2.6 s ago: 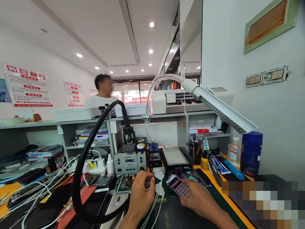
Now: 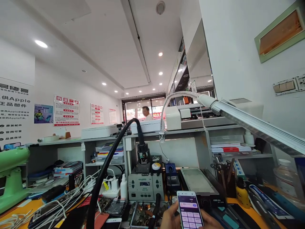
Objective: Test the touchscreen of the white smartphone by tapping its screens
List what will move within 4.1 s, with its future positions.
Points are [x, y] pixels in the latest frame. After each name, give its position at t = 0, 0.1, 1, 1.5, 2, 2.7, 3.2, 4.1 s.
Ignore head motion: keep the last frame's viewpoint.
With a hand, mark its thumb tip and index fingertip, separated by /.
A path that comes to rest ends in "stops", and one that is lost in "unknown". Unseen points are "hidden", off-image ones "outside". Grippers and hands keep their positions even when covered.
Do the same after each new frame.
white smartphone: [190, 215] [191, 220] [193, 223] [193, 223] [193, 224] [192, 222] [193, 223] [193, 224]

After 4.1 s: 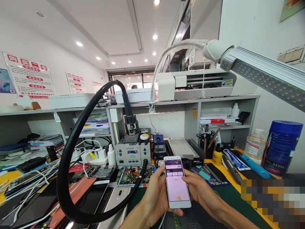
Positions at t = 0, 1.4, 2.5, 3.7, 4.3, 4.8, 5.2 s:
white smartphone: [177, 182] [177, 179] [177, 182] [178, 183] [180, 185] [179, 184] [184, 188]
left hand: [166, 163]/[185, 174] [169, 164]/[183, 172] [167, 163]/[184, 171] [167, 164]/[186, 172] [168, 165]/[187, 176] [167, 164]/[188, 174] [174, 168]/[194, 181]

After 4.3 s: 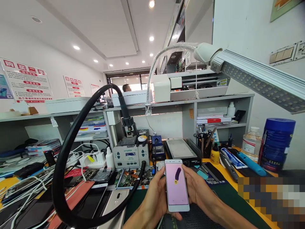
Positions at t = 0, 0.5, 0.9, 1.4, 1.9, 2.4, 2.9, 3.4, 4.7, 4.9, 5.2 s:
left hand: [164, 166]/[184, 176] [164, 165]/[184, 174] [170, 169]/[190, 181] [160, 163]/[184, 175] [165, 166]/[187, 178] [161, 163]/[184, 175] [161, 164]/[184, 175] [162, 164]/[184, 175] [160, 164]/[184, 176] stops
right hand: [182, 164]/[170, 169] [174, 180]/[169, 175] [176, 168]/[172, 180] [175, 177]/[169, 177] [175, 171]/[172, 180] [180, 166]/[169, 175] [173, 178]/[170, 178] [182, 162]/[171, 176] [174, 181]/[170, 177] [174, 190]/[170, 178] [167, 184]/[169, 176]

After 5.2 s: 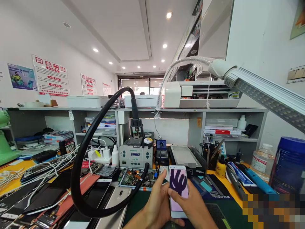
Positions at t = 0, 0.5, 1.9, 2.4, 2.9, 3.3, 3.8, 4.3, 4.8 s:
white smartphone: [179, 191] [178, 190] [178, 189] [178, 187] [178, 184] [177, 188] [178, 189] stops
right hand: [170, 188]/[172, 181] [175, 185]/[172, 183] [190, 201]/[173, 183] unknown

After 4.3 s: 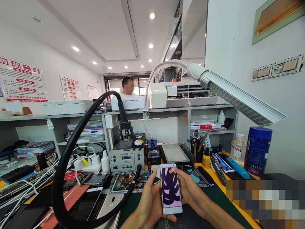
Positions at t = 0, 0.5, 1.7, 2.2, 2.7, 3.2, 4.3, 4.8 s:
white smartphone: [171, 188] [169, 187] hidden hidden [167, 179] [167, 183] stops

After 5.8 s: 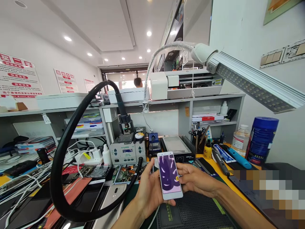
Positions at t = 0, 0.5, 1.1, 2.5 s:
right hand: [178, 184]/[165, 169] [168, 181]/[164, 167] [177, 195]/[164, 164] [179, 192]/[163, 165]

